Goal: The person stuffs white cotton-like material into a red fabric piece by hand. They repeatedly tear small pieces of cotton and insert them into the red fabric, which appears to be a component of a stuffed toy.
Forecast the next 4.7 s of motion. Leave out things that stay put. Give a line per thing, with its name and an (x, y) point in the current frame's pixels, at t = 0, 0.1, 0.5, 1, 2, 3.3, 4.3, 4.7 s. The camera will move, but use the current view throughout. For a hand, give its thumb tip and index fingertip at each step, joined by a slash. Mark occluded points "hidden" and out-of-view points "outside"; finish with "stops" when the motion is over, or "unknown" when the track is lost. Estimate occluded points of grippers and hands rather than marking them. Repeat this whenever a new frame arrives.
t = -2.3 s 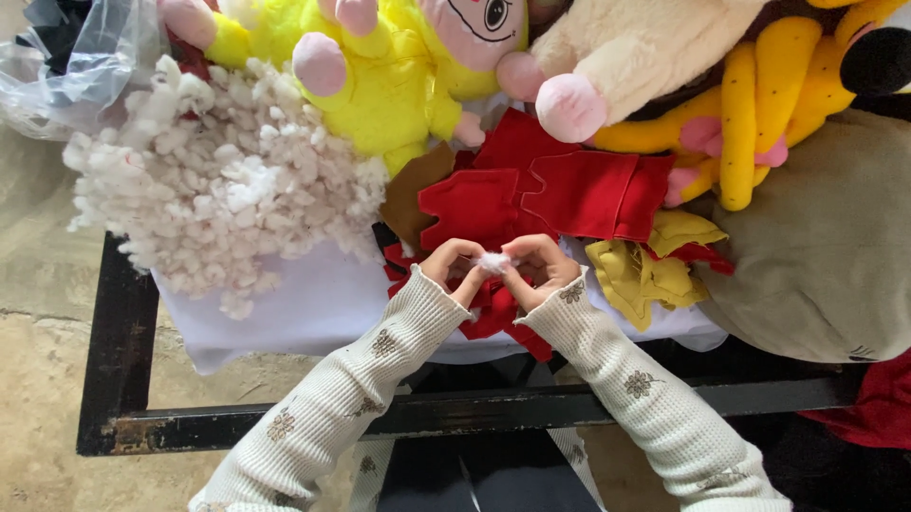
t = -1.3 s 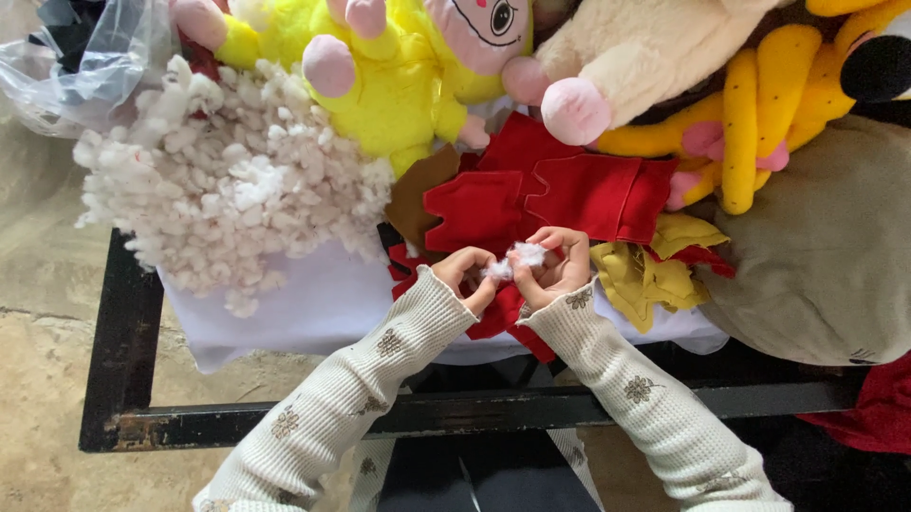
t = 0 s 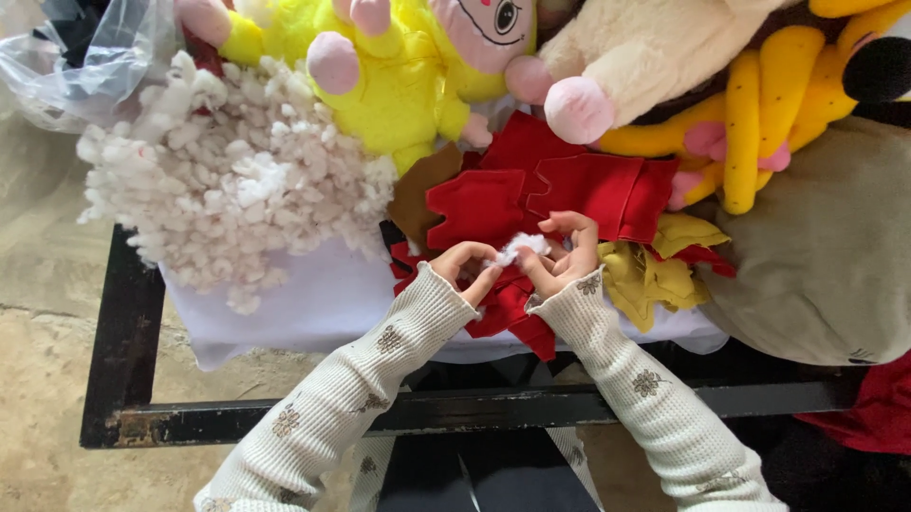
small white cotton tuft: (521, 249) (521, 246) (500, 259) (505, 255) (500, 260) (506, 252) (505, 253) (491, 263)
right hand: (522, 249)/(556, 223) (526, 246)/(559, 237) (506, 261)/(513, 239) (525, 245)/(526, 231) (508, 256)/(508, 239) (526, 242)/(534, 227) (518, 251)/(532, 246) (507, 271)/(500, 260)

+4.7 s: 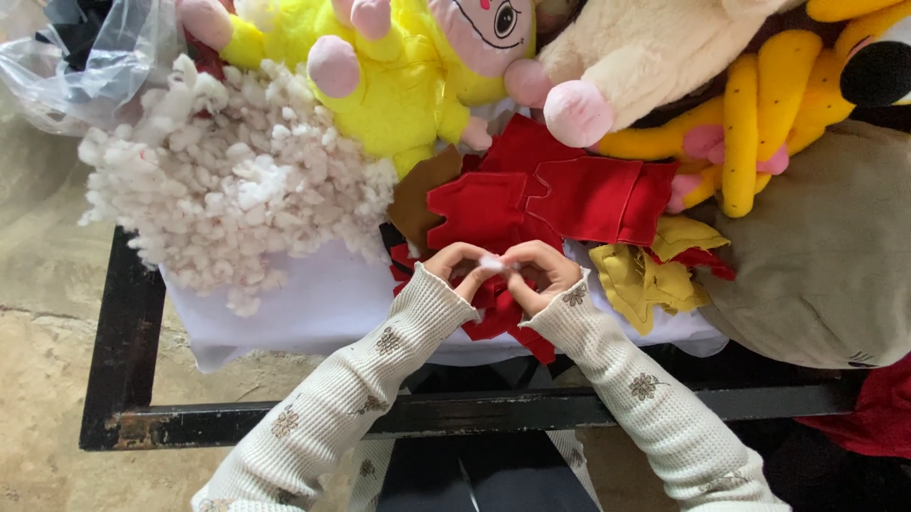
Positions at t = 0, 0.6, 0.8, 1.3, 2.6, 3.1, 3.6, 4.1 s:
small white cotton tuft: (492, 265) (505, 253) (487, 254) (503, 268) (533, 284) (525, 283) (518, 297) (513, 264)
left hand: (502, 265)/(498, 255) (498, 261)/(495, 244) (494, 261)/(485, 244) (496, 276)/(499, 257) (497, 265)/(464, 246) (484, 259)/(476, 255) (488, 260)/(484, 257) (497, 267)/(493, 264)
right hand: (508, 272)/(502, 261) (530, 243)/(540, 229) (495, 275)/(500, 252) (520, 261)/(522, 253) (528, 276)/(523, 274) (524, 283)/(523, 283) (515, 293)/(516, 296) (508, 264)/(528, 237)

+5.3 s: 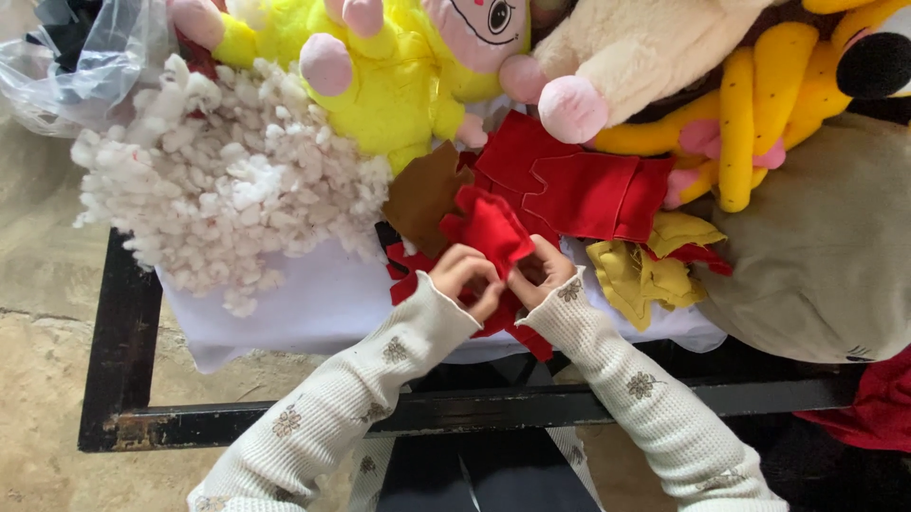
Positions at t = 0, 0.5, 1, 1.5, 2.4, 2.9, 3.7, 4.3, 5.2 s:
red felt pouch piece: (488, 228) (500, 233) (491, 255) (464, 238) (490, 249) (492, 252) (488, 248) (518, 225) (512, 220)
left hand: (500, 282)/(499, 281) (514, 291)/(506, 283) (513, 260)/(482, 251) (487, 234)/(438, 233) (511, 266)/(489, 244) (491, 256)/(479, 244) (498, 251)/(490, 237) (416, 201)/(422, 192) (258, 154)/(222, 124)
right hand: (502, 266)/(507, 255) (499, 272)/(511, 264) (503, 269)/(496, 242) (506, 266)/(505, 241) (510, 253)/(519, 244) (507, 258)/(516, 235) (510, 256)/(515, 234) (552, 224)/(570, 201) (546, 232)/(561, 204)

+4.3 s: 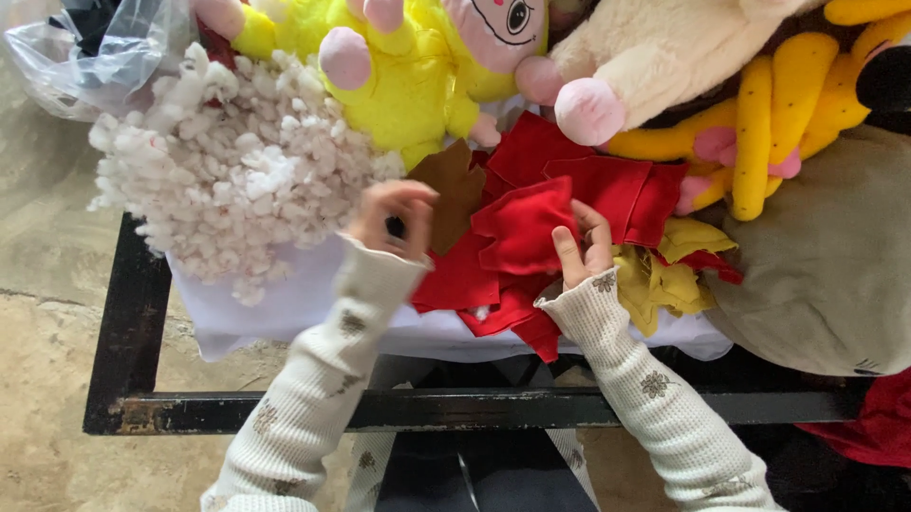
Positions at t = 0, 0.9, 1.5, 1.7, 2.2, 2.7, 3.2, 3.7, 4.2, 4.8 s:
red felt pouch piece: (524, 228) (517, 223) (512, 224) (514, 225) (514, 226) (529, 208) stops
large clump of white stuffing: (252, 151) (252, 151) (252, 151) (252, 151) (265, 143) (295, 143) (296, 142) (277, 140) (286, 145) (286, 145)
small white cotton tuft: hidden hidden hidden hidden hidden (453, 208) (449, 226) (497, 223) (479, 241) (486, 246)
left hand: (423, 202)/(430, 192) (267, 150)/(232, 120) (236, 133)/(220, 103) (251, 138)/(232, 126) (311, 159)/(328, 153) (420, 219)/(433, 213) (421, 215)/(431, 203) (380, 201)/(378, 153) (482, 257)/(467, 216) (477, 251)/(475, 242)
right hand: (558, 228)/(576, 206) (552, 236)/(567, 208) (551, 237)/(564, 210) (553, 238)/(565, 211) (557, 234)/(567, 213) (500, 260)/(514, 226) (453, 238)/(449, 225) (504, 229)/(505, 211) (487, 247)/(497, 234) (495, 242)/(495, 231)

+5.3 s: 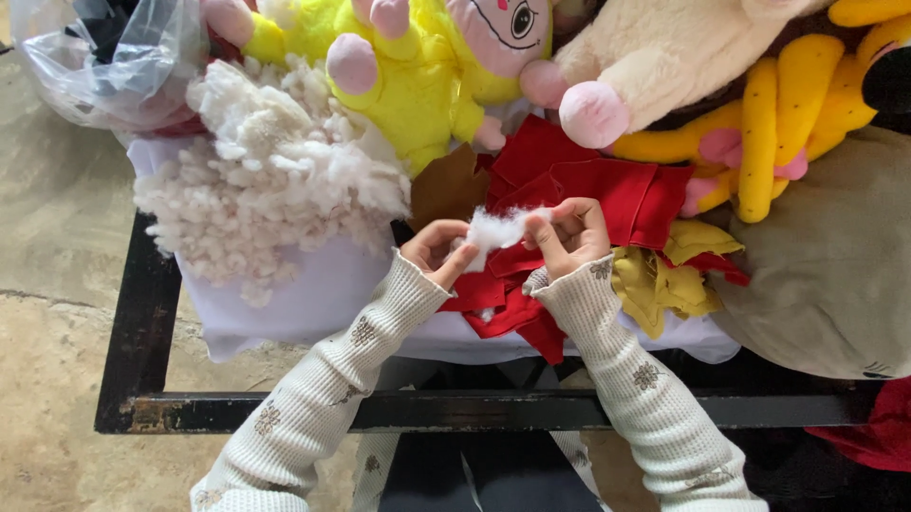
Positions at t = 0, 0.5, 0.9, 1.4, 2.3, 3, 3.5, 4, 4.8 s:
small white cotton tuft: (497, 232) (483, 252) (479, 247) (479, 250) (489, 242) (496, 241) (451, 222) (500, 233) (470, 231)
small white cotton wad: hidden hidden hidden hidden hidden hidden (586, 202) (533, 221) (542, 222)
left hand: (475, 248)/(474, 229) (484, 262)/(479, 250) (476, 255)/(466, 245) (478, 256)/(471, 229) (480, 252)/(470, 229) (487, 255)/(482, 253) (452, 236)/(445, 216) (467, 244)/(460, 201) (471, 242)/(457, 237)
right hand: (533, 218)/(556, 210) (486, 252)/(487, 238) (549, 213)/(555, 198) (480, 259)/(487, 239) (499, 248)/(511, 212) (524, 231)/(531, 214) (588, 197)/(598, 184) (538, 223)/(547, 214) (550, 223)/(567, 212)

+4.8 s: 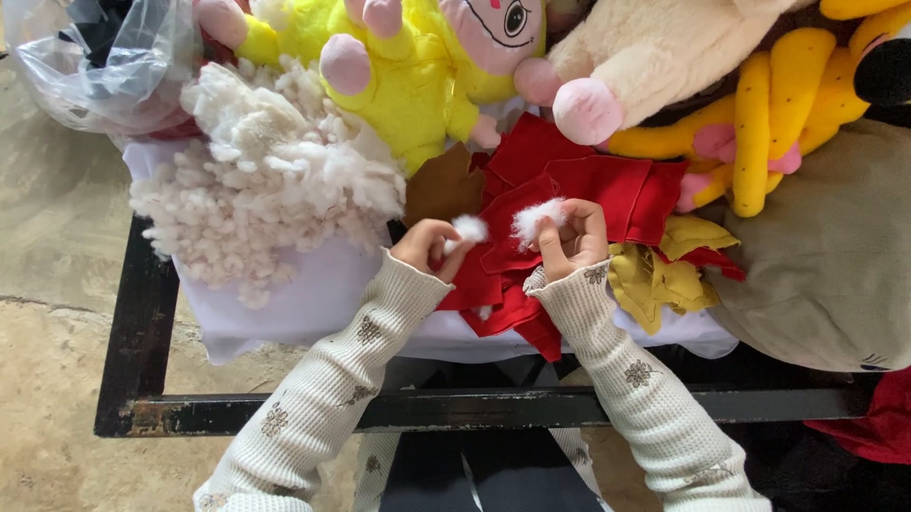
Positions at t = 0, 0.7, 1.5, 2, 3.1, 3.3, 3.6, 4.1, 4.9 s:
small white cotton tuft: (467, 230) (480, 246) (477, 244) (487, 248) (487, 251) (480, 251) (490, 253) (475, 240) (491, 242)
small white cotton wad: (538, 220) (491, 194) stops
left hand: (468, 242)/(454, 237) (480, 258)/(475, 232) (478, 253)/(474, 236) (478, 254)/(478, 245) (478, 252)/(477, 246) (477, 254)/(477, 248) (482, 260)/(481, 259) (461, 237)/(449, 231) (481, 260)/(483, 249)
right hand: (547, 221)/(564, 210) (484, 253)/(489, 226) (489, 256)/(488, 243) (507, 242)/(510, 229) (507, 243)/(502, 230) (489, 265)/(485, 249) (503, 246)/(502, 237) (492, 255)/(488, 236) (515, 239)/(507, 225)

